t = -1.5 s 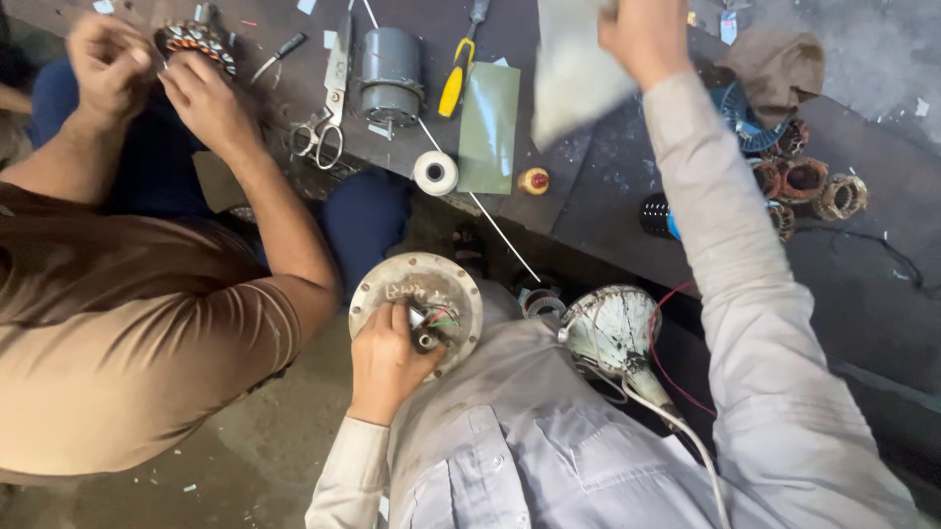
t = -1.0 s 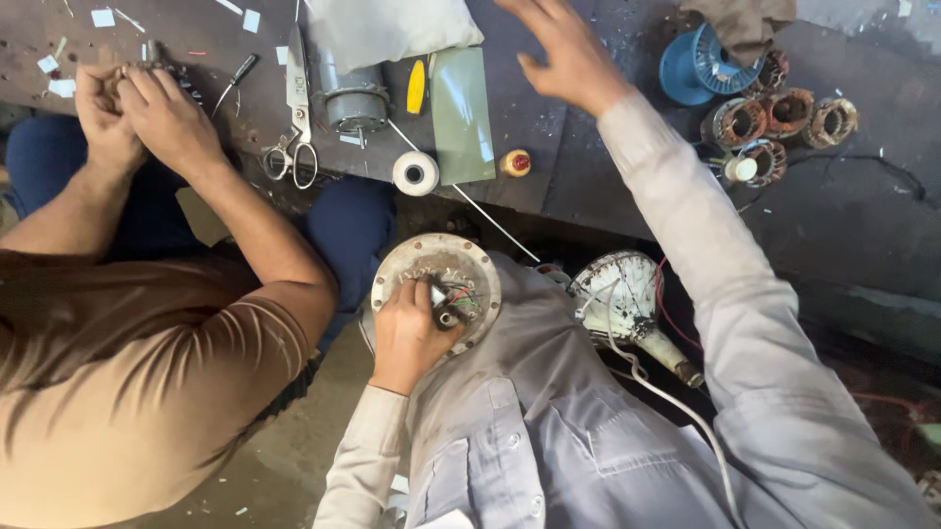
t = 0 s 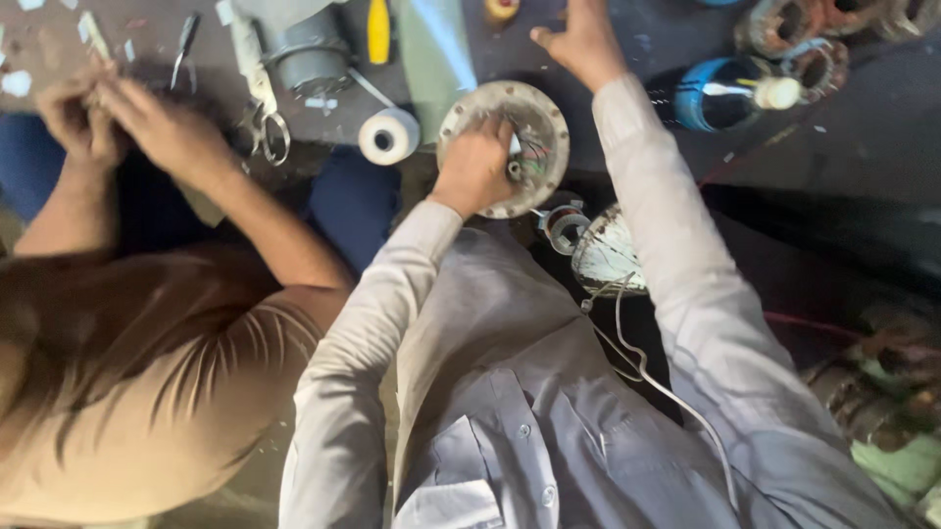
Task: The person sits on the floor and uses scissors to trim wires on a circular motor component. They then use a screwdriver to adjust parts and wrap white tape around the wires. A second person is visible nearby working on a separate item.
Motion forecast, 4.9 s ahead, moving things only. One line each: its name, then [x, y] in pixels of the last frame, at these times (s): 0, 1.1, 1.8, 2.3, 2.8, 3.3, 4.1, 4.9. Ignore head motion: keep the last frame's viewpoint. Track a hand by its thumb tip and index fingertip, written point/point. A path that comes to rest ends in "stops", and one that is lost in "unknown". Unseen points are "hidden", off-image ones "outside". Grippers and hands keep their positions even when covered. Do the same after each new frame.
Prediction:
round metal fan motor: [504, 148] [545, 65] stops
black and red test lead wire: [765, 144] [772, 126] [880, 149] [791, 166] [763, 193] [856, 116] [901, 91] hidden
left hand: [517, 179]/[509, 122] [472, 179]/[458, 142] [640, 166]/[628, 166] [702, 175]/[699, 181] [585, 198]/[608, 202] outside outside outside
right hand: [522, 26]/outside [706, 97]/[742, 101] [779, 124]/[771, 133] [760, 195]/[762, 174] [884, 111]/[858, 96] [719, 161]/[697, 155] [887, 251]/[915, 256] outside/[937, 409]

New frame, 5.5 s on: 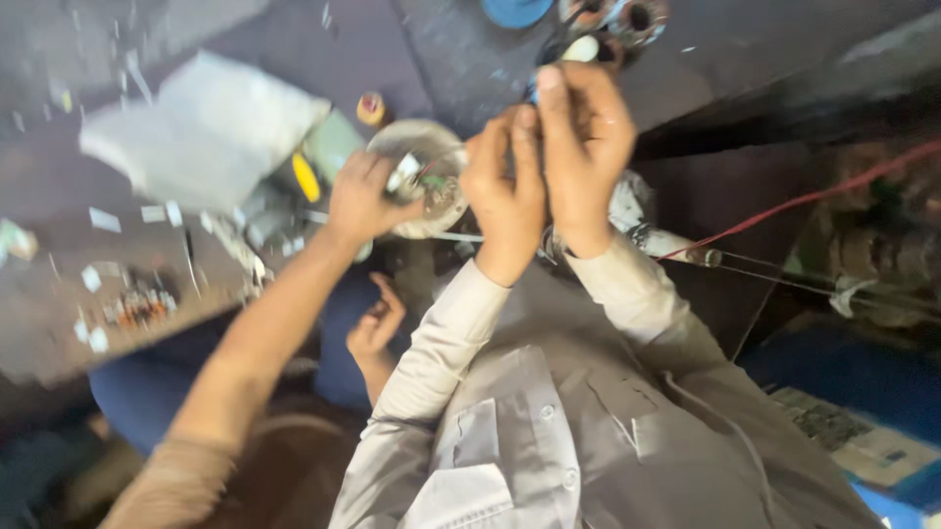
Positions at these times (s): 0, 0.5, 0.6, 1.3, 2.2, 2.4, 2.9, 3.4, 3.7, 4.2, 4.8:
black and red test lead wire: hidden [533, 183] [538, 199] [530, 252] [507, 221] [506, 220] [507, 233] [506, 236] [505, 237] [505, 237] [513, 233]
left hand: [523, 117]/[524, 114] [482, 167]/[484, 151] [484, 190]/[488, 180] [461, 261]/[473, 258] [471, 228]/[485, 238] [472, 229]/[486, 238] [466, 231]/[480, 244] [462, 234]/[476, 242] [461, 233]/[475, 240] [458, 232]/[473, 236] [470, 238]/[486, 243]
right hand: [547, 77]/[545, 74] [547, 166]/[538, 172] [553, 185]/[546, 188] [561, 231]/[554, 233] [493, 174]/[496, 186] [497, 178]/[500, 190] [500, 190]/[505, 200] [498, 194]/[504, 206] [497, 194]/[502, 206] [496, 196]/[502, 208] [506, 195]/[509, 207]

